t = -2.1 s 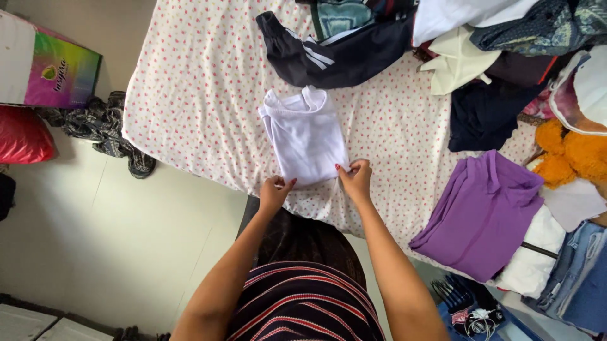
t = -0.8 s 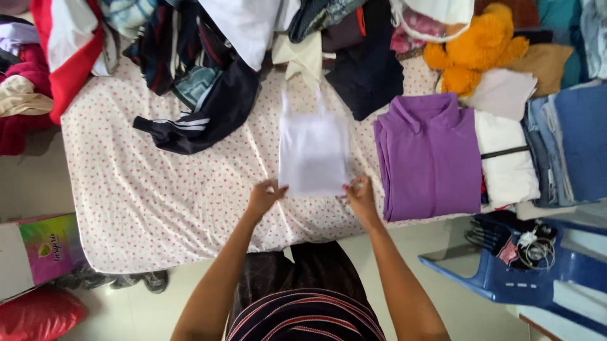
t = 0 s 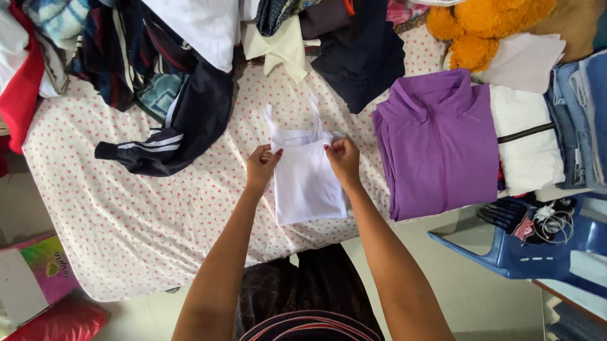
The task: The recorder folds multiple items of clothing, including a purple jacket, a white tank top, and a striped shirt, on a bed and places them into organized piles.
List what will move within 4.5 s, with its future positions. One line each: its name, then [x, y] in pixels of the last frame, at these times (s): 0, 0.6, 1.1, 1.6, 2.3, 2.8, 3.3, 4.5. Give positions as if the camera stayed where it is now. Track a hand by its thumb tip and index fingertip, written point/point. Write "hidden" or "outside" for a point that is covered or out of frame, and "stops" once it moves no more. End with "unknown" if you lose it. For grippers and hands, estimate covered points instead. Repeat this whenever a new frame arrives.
white tank top: [308, 178] [305, 178] [303, 180] [304, 177] [302, 179] [303, 177] [304, 172] [308, 161]
left hand: [280, 154]/[273, 148] [278, 149]/[265, 139] [280, 177]/[277, 159] [277, 150]/[273, 143] [280, 197]/[267, 190] [274, 148]/[266, 144] [296, 207]/[296, 181] [274, 148]/[270, 146]
right hand: [324, 147]/[332, 148] [330, 148]/[347, 136] [334, 178]/[329, 158] [329, 151]/[337, 135] [327, 185]/[340, 187] [330, 149]/[338, 153] [320, 205]/[323, 182] [337, 145]/[346, 138]

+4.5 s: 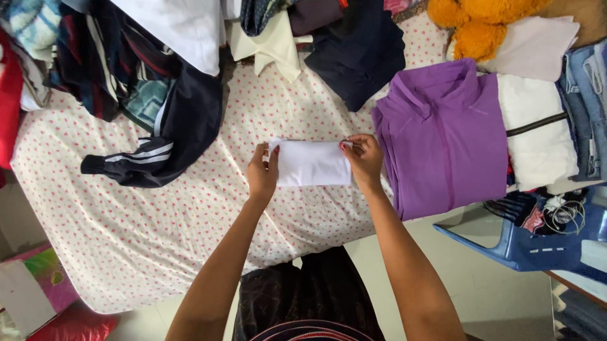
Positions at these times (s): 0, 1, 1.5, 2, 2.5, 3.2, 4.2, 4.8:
white tank top: [312, 164] [308, 168] [313, 197] [357, 163] [467, 102] [531, 79] [553, 75] outside
orange teddy bear: [482, 16] [482, 16] [482, 16] [482, 16] [482, 16] [482, 16] [482, 16] outside
folded pale pink cloth: [534, 47] [534, 47] [534, 47] [534, 47] [534, 47] [534, 47] [582, 46] outside
left hand: [277, 152]/[272, 150] [292, 168]/[262, 153] [294, 190]/[295, 182] [325, 154]/[327, 147] [428, 103]/[422, 99] [479, 77]/[467, 63] [499, 84]/[490, 82] [492, 4]/outside
right hand: [342, 146]/[352, 138] [315, 178]/[330, 143] [333, 202]/[341, 179] [390, 162]/[398, 145] [488, 110]/[494, 101] [527, 99]/[556, 90] [567, 87]/[576, 74] [569, 21]/[585, 2]

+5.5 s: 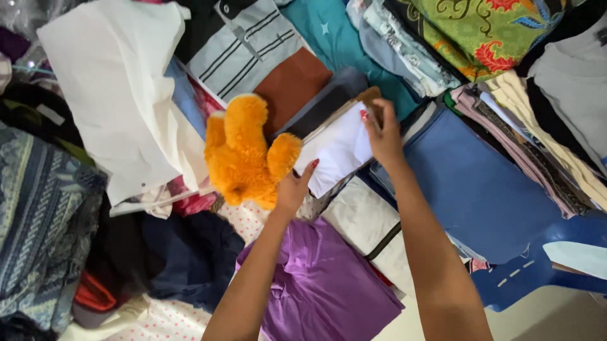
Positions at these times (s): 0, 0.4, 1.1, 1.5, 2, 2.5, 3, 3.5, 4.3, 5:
white tank top: [336, 151] [331, 158] [336, 153] [334, 156] [328, 171] [337, 229] stops
orange teddy bear: [247, 153] [247, 153] [247, 153] [247, 153] [247, 153] [227, 223] outside outside outside outside
folded pale pink cloth: [327, 123] [321, 137] hidden hidden hidden hidden hidden hidden hidden hidden
left hand: [314, 165]/[301, 178] [313, 177]/[309, 180] [309, 173]/[300, 174] [307, 169]/[301, 166] [295, 186]/[295, 182] [237, 211]/[239, 198] [222, 328]/[226, 312] outside outside outside
right hand: [364, 117]/[372, 104] [354, 119]/[373, 96] [346, 112]/[379, 87] [342, 112]/[365, 88] [330, 139]/[341, 111] [253, 201]/[253, 172] [262, 331]/[263, 291] outside outside outside

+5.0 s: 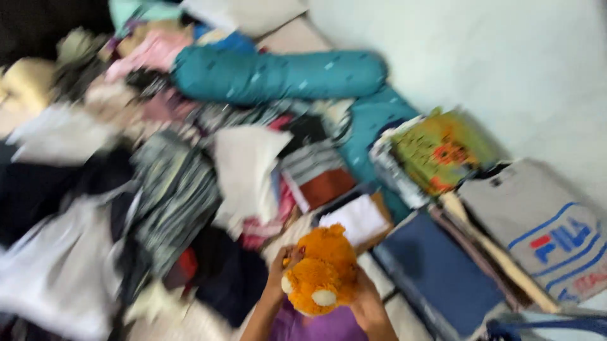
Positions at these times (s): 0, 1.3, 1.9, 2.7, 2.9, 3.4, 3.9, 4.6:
orange teddy bear: [321, 270] [369, 127] [369, 127] hidden hidden hidden hidden hidden
dark striped shirt: [99, 305] [99, 305] [99, 305] outside outside outside outside outside
left hand: [299, 256]/[300, 252] [224, 291]/[231, 282] outside outside outside outside outside outside
right hand: [351, 277]/[339, 260] [285, 256]/[272, 252] outside outside/[61, 331] [69, 338]/[68, 312] outside outside outside

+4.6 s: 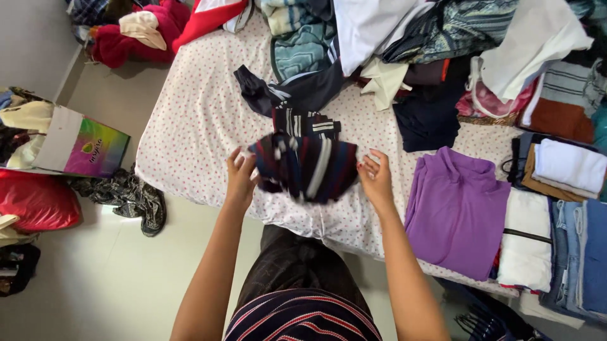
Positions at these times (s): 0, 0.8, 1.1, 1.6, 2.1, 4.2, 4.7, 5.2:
dark striped shirt: [303, 161] [310, 161] [314, 166] [306, 117] [308, 106] [344, 179] [331, 159] [340, 158]
navy track jacket with white stripes: [292, 93] [292, 93] [311, 99] [285, 24] [277, 37] stops
left hand: [254, 159]/[244, 150] [269, 131]/[261, 123] [283, 121]/[274, 115] [268, 42]/[264, 30] [246, 56]/[248, 59] [256, 149]/[246, 154] [232, 158]/[227, 157] [268, 168]/[266, 161]
right hand: [361, 167]/[368, 155] [334, 140]/[335, 138] [330, 122]/[348, 110] [329, 59]/[342, 49] [358, 79]/[359, 72] unknown

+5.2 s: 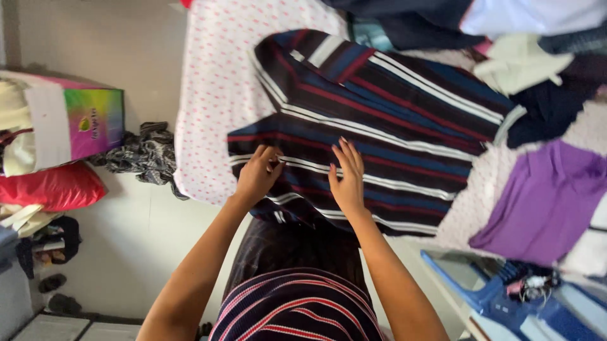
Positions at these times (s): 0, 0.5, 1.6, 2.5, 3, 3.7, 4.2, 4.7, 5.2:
dark striped shirt: [365, 137] [362, 130] [365, 132] [371, 125] [377, 116] [378, 120] [373, 124] [366, 130] [366, 129]
left hand: [279, 162]/[276, 153] [329, 214]/[331, 199] [335, 205]/[335, 202] [257, 141]/[263, 137] [271, 64]/[285, 65] [242, 129]/[243, 137] [247, 139]/[247, 143] [233, 133]/[228, 146] [233, 137]/[225, 152]
right hand: [333, 164]/[335, 145] [404, 217]/[412, 200] [430, 213]/[429, 204] [438, 206]/[434, 201] [444, 178]/[446, 169] [455, 183]/[463, 187] [438, 195]/[448, 198] [457, 185]/[460, 187] [457, 180]/[460, 183]

